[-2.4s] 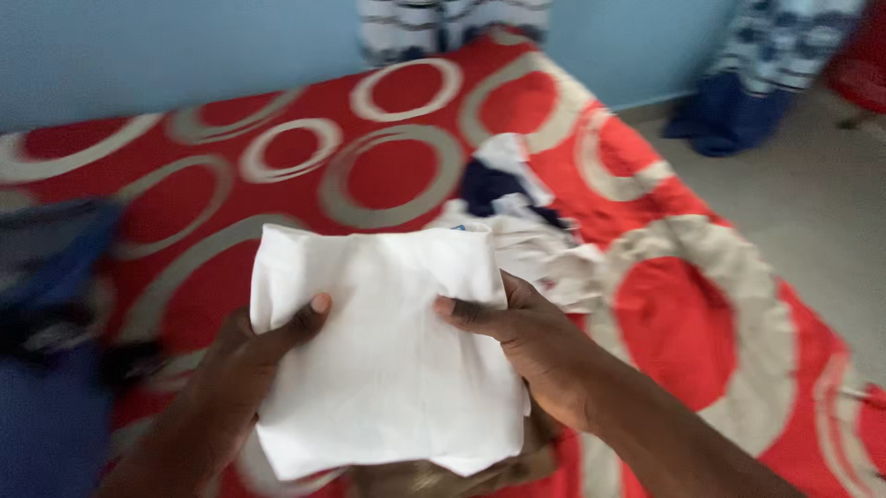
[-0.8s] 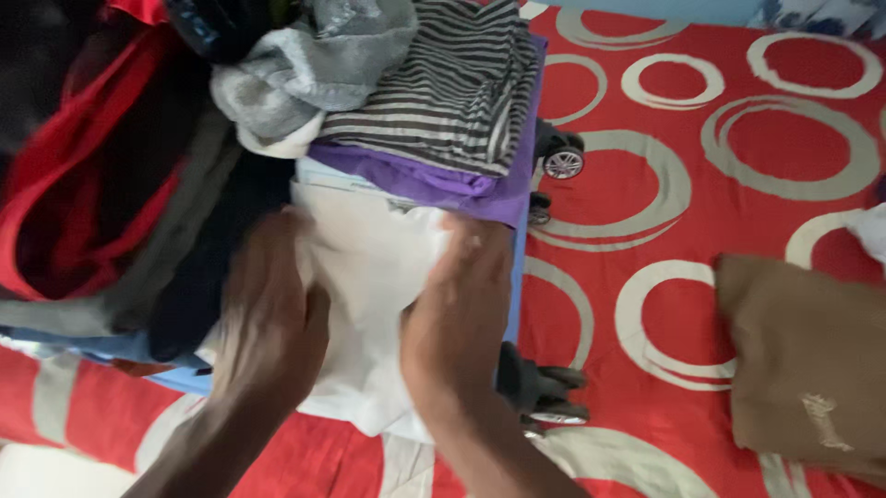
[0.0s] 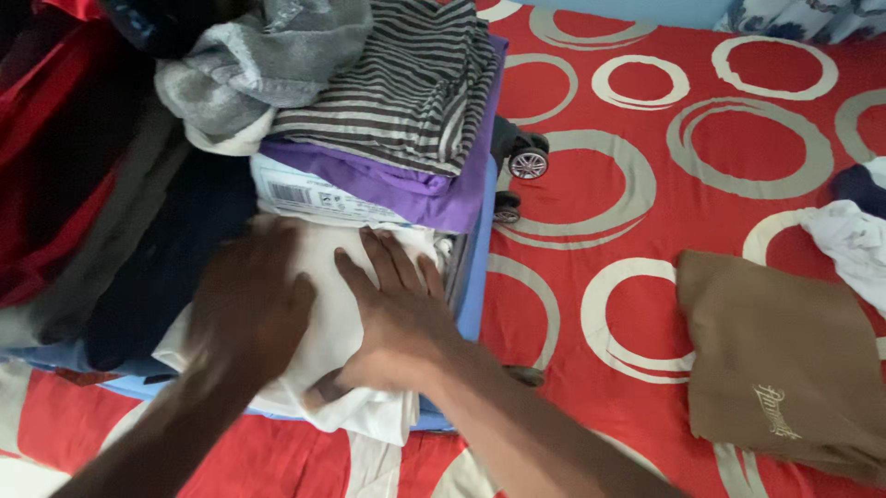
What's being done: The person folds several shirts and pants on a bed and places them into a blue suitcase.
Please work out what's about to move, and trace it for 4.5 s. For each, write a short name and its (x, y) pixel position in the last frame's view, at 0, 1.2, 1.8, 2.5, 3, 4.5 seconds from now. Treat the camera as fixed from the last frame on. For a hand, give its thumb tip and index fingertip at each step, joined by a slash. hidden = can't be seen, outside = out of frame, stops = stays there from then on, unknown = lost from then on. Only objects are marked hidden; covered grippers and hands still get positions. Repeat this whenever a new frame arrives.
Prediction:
folded white garment with hem: (849, 246) (849, 246) (849, 246) (849, 246) (794, 273) (749, 249)
left hand: (300, 286)/(294, 227) (408, 326)/(391, 279) outside outside (879, 266)/(802, 263) outside
right hand: (316, 405)/(345, 253) (413, 348)/(406, 292) outside outside outside outside

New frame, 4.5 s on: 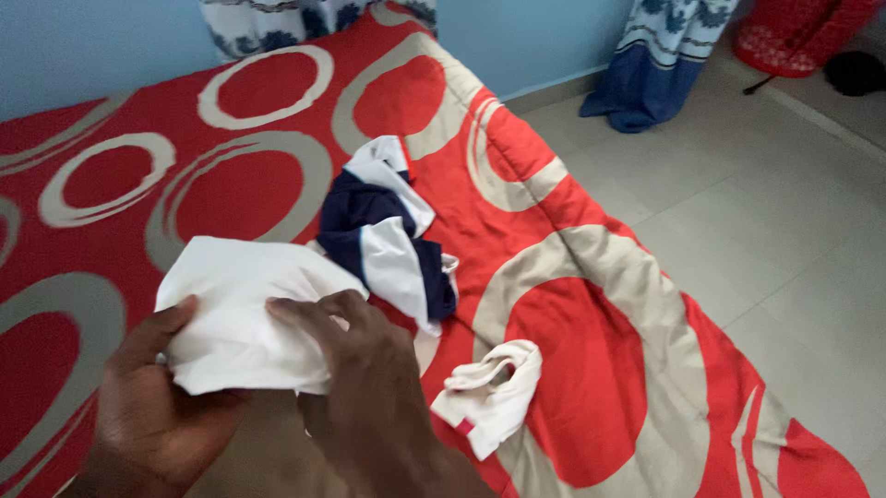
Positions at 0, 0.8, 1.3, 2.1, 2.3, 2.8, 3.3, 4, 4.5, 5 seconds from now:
folded white garment with hem: (256, 315) outside outside hidden hidden hidden outside hidden hidden hidden
left hand: (189, 300)/(228, 284) outside outside unknown
right hand: (303, 400)/(273, 302) outside outside unknown

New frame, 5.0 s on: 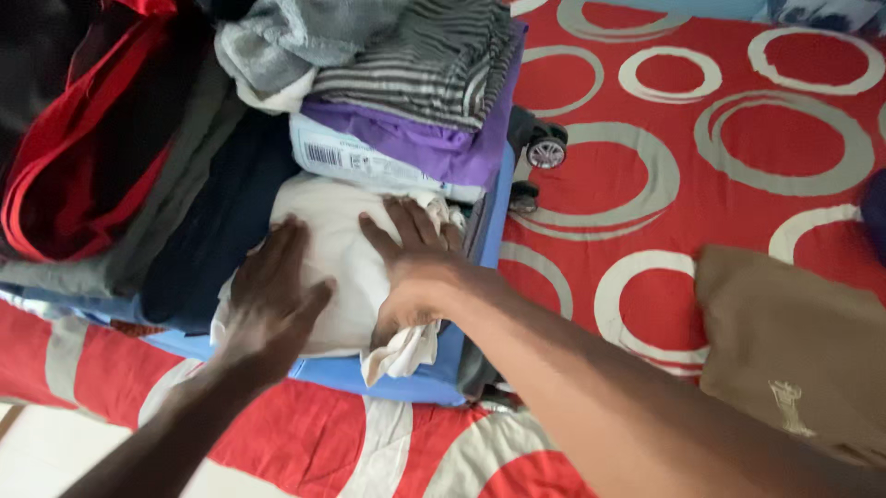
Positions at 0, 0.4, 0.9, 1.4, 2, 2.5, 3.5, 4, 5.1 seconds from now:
folded white garment with hem: (342, 270) (349, 270) (319, 283) (429, 278) hidden hidden hidden hidden hidden
navy and white jersey with red trim: (875, 214) (875, 214) (875, 214) (875, 214) (875, 214) (885, 240) (870, 266) outside (841, 369)
left hand: (328, 287)/(296, 226) (303, 321)/(314, 242) (358, 271)/(349, 212) (577, 277)/(571, 223) outside outside outside outside outside/(862, 360)
right hand: (384, 350)/(366, 212) (391, 352)/(379, 227) (340, 339)/(395, 222) (598, 307)/(597, 256) outside outside outside outside outside

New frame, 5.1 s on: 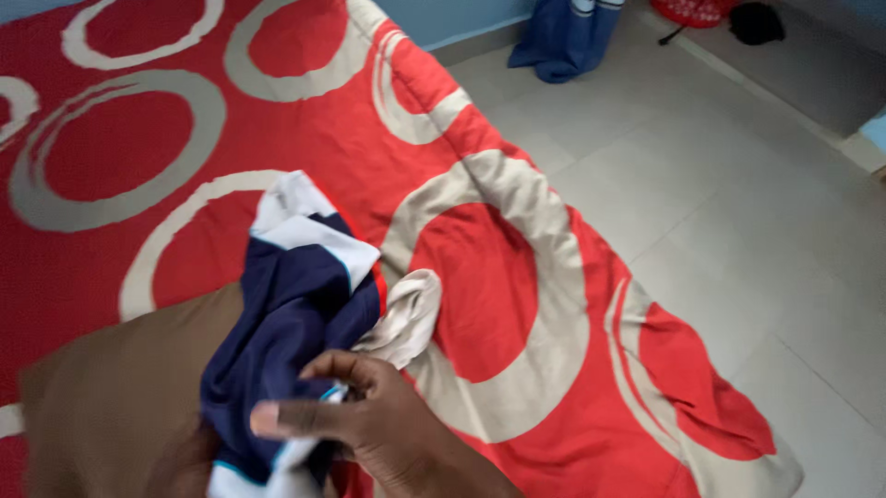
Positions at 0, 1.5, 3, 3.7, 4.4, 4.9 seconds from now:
navy and white jersey with red trim: (288, 339) (122, 382) outside outside outside outside
left hand: (274, 363)/(264, 338) (12, 483)/outside outside outside outside outside
right hand: (279, 418)/(303, 384) (216, 382)/(209, 313) outside outside (166, 439)/(237, 383) (168, 415)/(203, 376)

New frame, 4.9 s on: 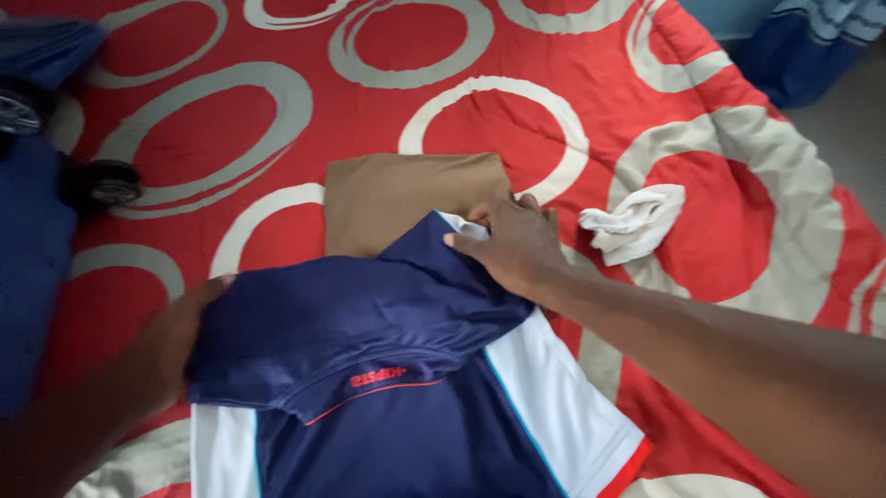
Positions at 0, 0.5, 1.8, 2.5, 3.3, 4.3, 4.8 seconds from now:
navy and white jersey with red trim: (388, 367) (396, 353) (408, 375) (420, 391) (416, 396) (466, 347) (464, 373)
left hand: (226, 286)/(245, 310) (198, 282)/(220, 293) (227, 373)/(184, 327) outside outside (513, 379)/(458, 326) (474, 407)/(457, 396)
right hand: (455, 240)/(473, 226) (503, 207)/(505, 215) (510, 244)/(492, 218) (612, 413)/(586, 409) outside/(383, 410) (530, 326)/(525, 325) (529, 349)/(577, 345)

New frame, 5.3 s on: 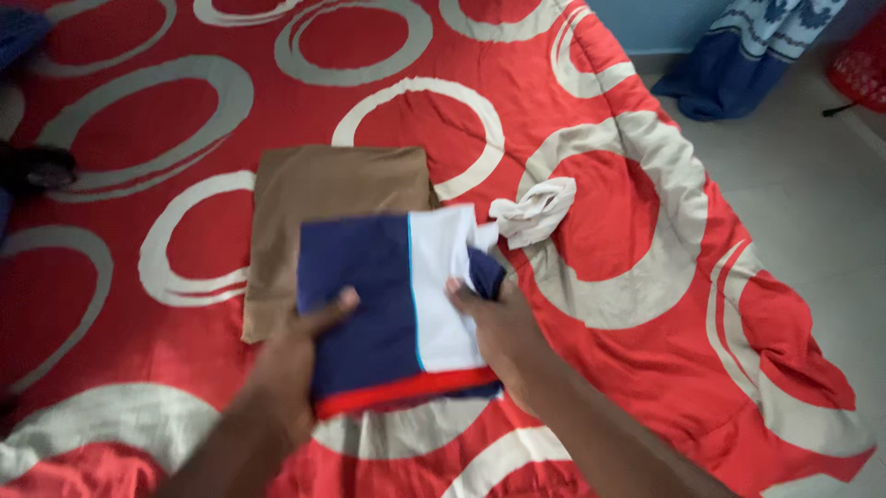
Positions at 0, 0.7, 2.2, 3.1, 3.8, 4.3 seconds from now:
navy and white jersey with red trim: (399, 307) (355, 247) (526, 260) stops
folded brown shirt with lettering: (332, 201) (346, 278) (15, 246) outside outside outside
left hand: (359, 289)/(355, 268) (280, 271)/(226, 280) outside outside outside outside
right hand: (448, 287)/(452, 277) (402, 239)/(401, 245) (95, 152)/(149, 145) unknown

